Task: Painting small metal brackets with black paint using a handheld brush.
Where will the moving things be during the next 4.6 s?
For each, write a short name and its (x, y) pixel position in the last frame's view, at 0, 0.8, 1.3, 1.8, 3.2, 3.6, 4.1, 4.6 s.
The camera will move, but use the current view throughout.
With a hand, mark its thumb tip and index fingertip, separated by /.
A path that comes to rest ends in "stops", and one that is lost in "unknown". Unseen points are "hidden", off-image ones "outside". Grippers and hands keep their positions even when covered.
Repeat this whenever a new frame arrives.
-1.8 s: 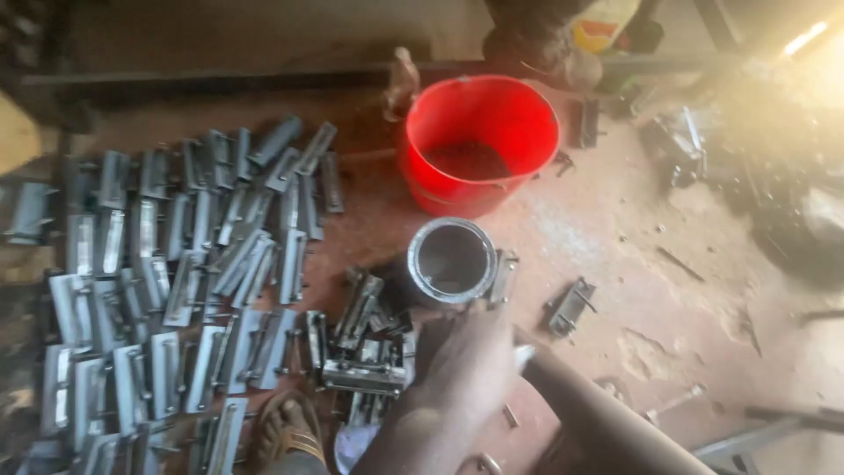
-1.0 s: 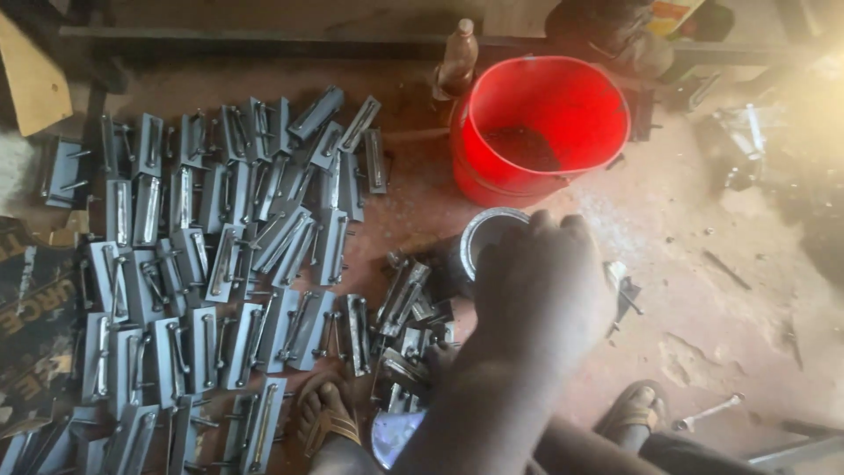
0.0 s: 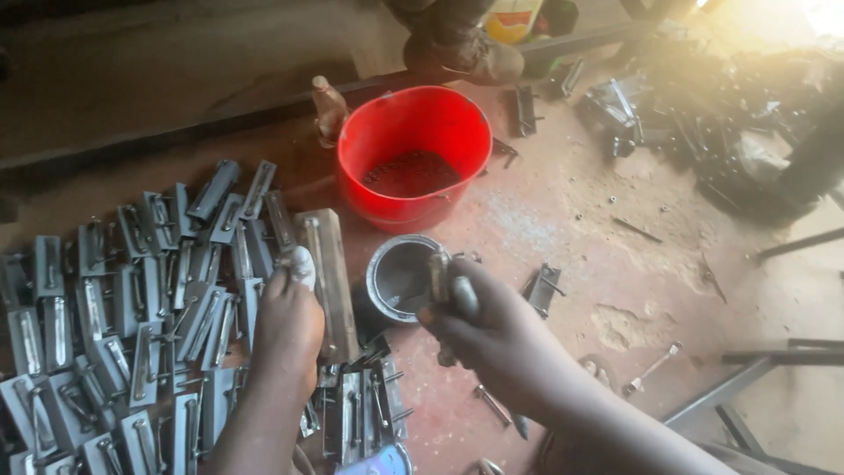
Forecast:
paintbrush: (485, 350) (486, 342) (486, 338) (479, 311) (418, 256) (472, 243) (459, 220) (480, 223)
metal angle bracket with holes: (327, 284) (307, 279) (380, 323) (420, 243) (251, 221) (300, 228) (375, 247) (366, 222)
metal strip with two bolts: (439, 280) (387, 364) (480, 423) stops
left hand: (295, 253)/(300, 258) (292, 265)/(306, 266) (384, 293)/(390, 300) (339, 241)/(369, 251) (225, 241)/(223, 223) (274, 243)/(281, 231) (329, 277)/(345, 253) (312, 260)/(313, 238)
right hand: (421, 316)/(437, 314) (419, 390)/(424, 388) (404, 286)/(422, 248) (477, 214)/(475, 226) (440, 265)/(417, 253) (506, 221)/(491, 238) (503, 199)/(480, 225) (514, 201)/(500, 215)

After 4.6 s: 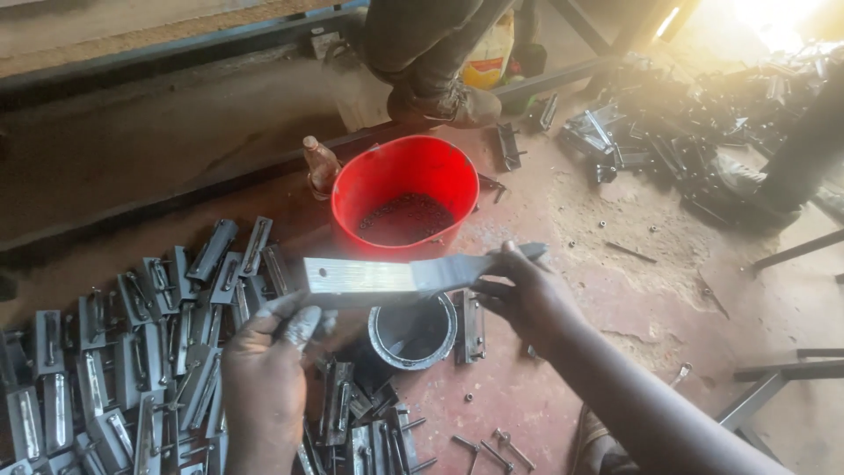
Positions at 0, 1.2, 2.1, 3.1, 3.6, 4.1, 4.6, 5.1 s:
paintbrush: (472, 268) (407, 281) (456, 253) (449, 287) (445, 274) (451, 266) (454, 258) (384, 285)
metal angle bracket with holes: (363, 281) (363, 305) (330, 296) (395, 330) (362, 304) (317, 344) (314, 331) (321, 335)
left hand: (313, 322)/(313, 300) (316, 327)/(318, 322) (275, 328)/(277, 312) (334, 337)/(348, 319) (295, 316)/(292, 299) (279, 345)/(297, 331) (285, 365)/(289, 354) (271, 349)/(272, 335)
right hand: (502, 245)/(491, 259) (428, 255)/(416, 265) (468, 234)/(459, 239) (451, 262)/(447, 277) (471, 251)/(465, 249) (466, 236)/(459, 248) (469, 224)/(461, 241) (410, 264)/(403, 266)

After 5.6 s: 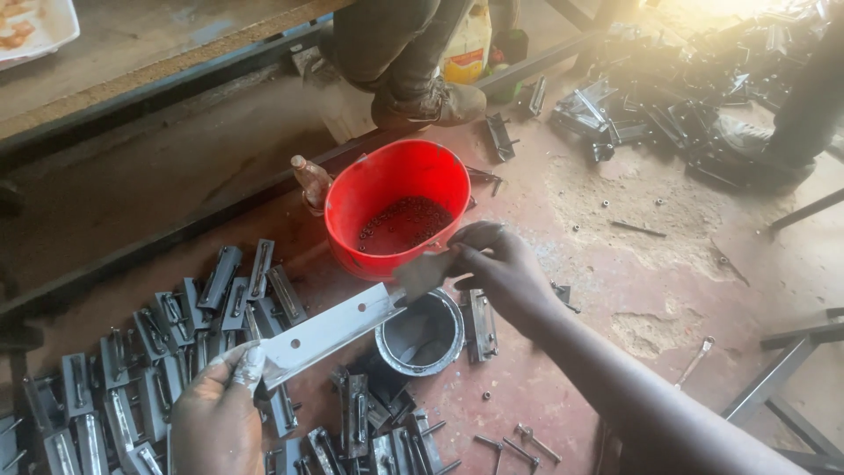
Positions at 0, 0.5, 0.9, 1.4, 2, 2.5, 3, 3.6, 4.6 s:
paintbrush: (438, 267) (397, 295) (424, 271) (415, 304) (462, 259) (435, 282) (413, 304) (418, 276) (454, 253)
metal angle bracket with holes: (330, 335) (338, 341) (335, 340) (367, 350) (345, 338) (344, 335) (332, 331) (344, 329) (405, 367)
left hand: (257, 360)/(258, 351) (265, 358)/(267, 337) (267, 366)/(278, 347) (325, 358)/(336, 343) (272, 348)/(277, 335) (273, 350)/(276, 340) (257, 347)/(264, 344) (276, 347)/(283, 338) (373, 374)/(389, 363)
right hand: (453, 247)/(444, 253) (422, 277)/(409, 284) (446, 242)/(436, 250) (425, 266)/(424, 280) (478, 232)/(468, 248) (452, 243)/(446, 259) (427, 268)/(424, 280) (445, 248)/(439, 247) (475, 207)/(473, 228)

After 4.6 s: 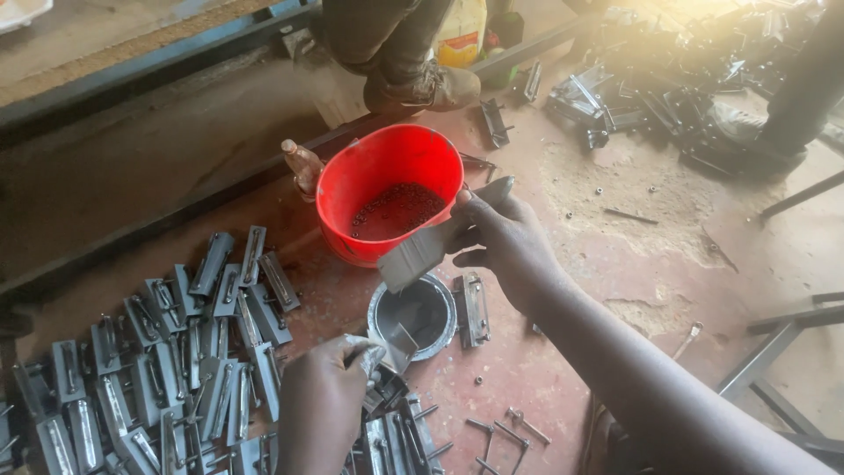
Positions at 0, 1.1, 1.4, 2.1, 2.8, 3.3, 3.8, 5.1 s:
paintbrush: (440, 237) (427, 270) (429, 270) (358, 308) (390, 255) (437, 317) (536, 424) (457, 366)
metal angle bracket with holes: (393, 352) (385, 390) (386, 395) (353, 352) (393, 346) (302, 320) (310, 312) (353, 343)
metal strip with two bolts: (520, 459) (520, 459) (520, 459) (520, 459) (520, 459) (520, 459) (499, 435) (375, 358)
left hand: (360, 360)/(377, 349) (362, 380)/(376, 374) (370, 384)/(384, 376) (266, 363)/(268, 338) (345, 349)/(352, 339) (258, 334)/(260, 318) (263, 322)/(267, 306) (292, 342)/(301, 319)
right hand: (462, 191)/(460, 212) (430, 227)/(431, 243) (432, 229)/(434, 243) (406, 260)/(394, 269) (402, 217)/(395, 226) (439, 318)/(449, 324) (504, 452)/(500, 453) (409, 328)/(394, 316)

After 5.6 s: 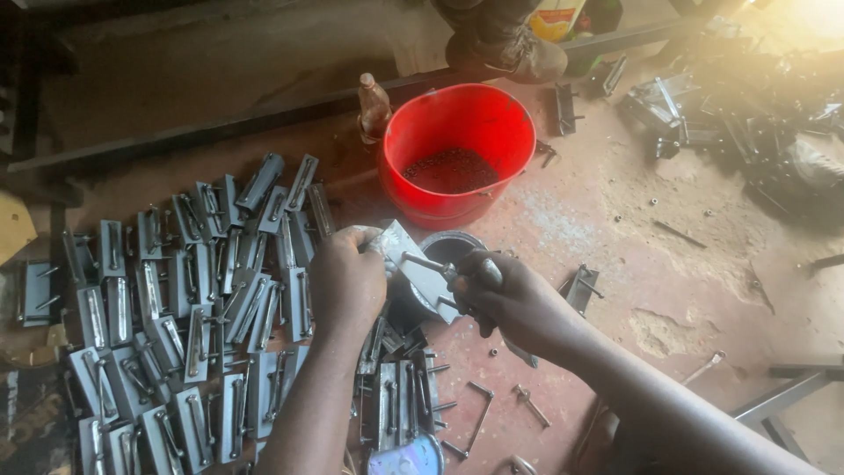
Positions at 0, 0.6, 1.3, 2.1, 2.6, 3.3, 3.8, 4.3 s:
paintbrush: (509, 323) (516, 323) hidden hidden hidden (580, 273) (544, 237) (469, 257)
metal angle bracket with holes: (418, 273) (424, 270) (440, 269) (481, 333) (495, 309) (488, 334) (406, 263) (373, 245)
metal strip with two bolts: (454, 286) (465, 286) (452, 279) (521, 321) (504, 306) (449, 276) (404, 251) (375, 239)
left hand: (373, 251)/(376, 239) (377, 254)/(383, 240) (398, 253)/(402, 243) (459, 325)/(500, 330) (445, 297)/(455, 270) (477, 328)/(442, 270) (420, 275)/(360, 219) (389, 260)/(325, 232)
right hand: (468, 294)/(449, 274) (475, 293)/(459, 276) (455, 289)/(459, 275) (509, 286)/(480, 278) (506, 293)/(504, 296) (500, 315)/(474, 310) (560, 173)/(534, 209) (464, 257)/(471, 247)

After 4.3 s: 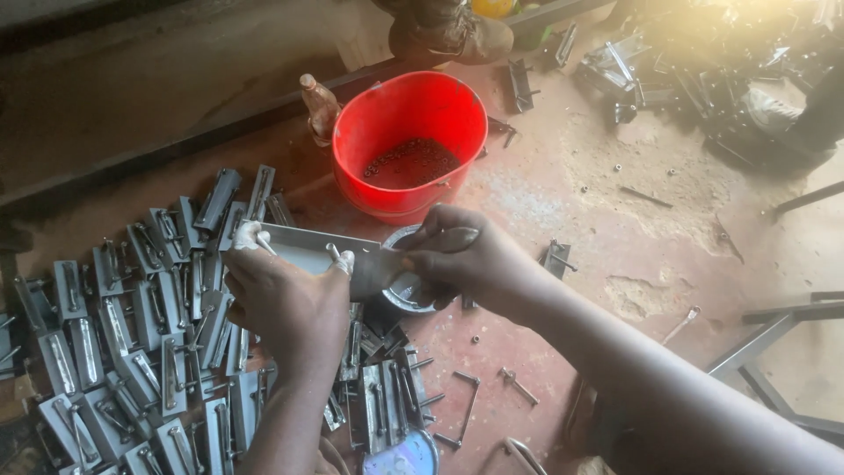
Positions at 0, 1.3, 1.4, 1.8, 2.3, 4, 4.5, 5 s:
paintbrush: (409, 256) (448, 191) (456, 194) (431, 195) (434, 194) (490, 378) (511, 361) (547, 333)
metal angle bracket with holes: (316, 255) (338, 251) (339, 252) (362, 261) (344, 249) (324, 250) (316, 252) (316, 197)
metal strip with two bolts: (298, 253) (325, 250) (333, 251) (345, 249) (333, 239) (289, 244) (276, 254) (266, 210)
metal strip with two bolts: (468, 412) (468, 412) (468, 412) (468, 412) (468, 412) hidden hidden (472, 281)
left hand: (337, 267)/(262, 249) (311, 244)/(323, 239) (310, 258)/(320, 245) (342, 263)/(347, 260) (328, 264)/(329, 255) (333, 252)/(234, 223) (318, 248)/(240, 248) (310, 251)/(224, 156)
right hand: (403, 257)/(411, 245) (456, 178)/(458, 180) (459, 179)/(468, 188) (439, 173)/(444, 182) (440, 178)/(442, 183) (443, 421)/(446, 415) unknown

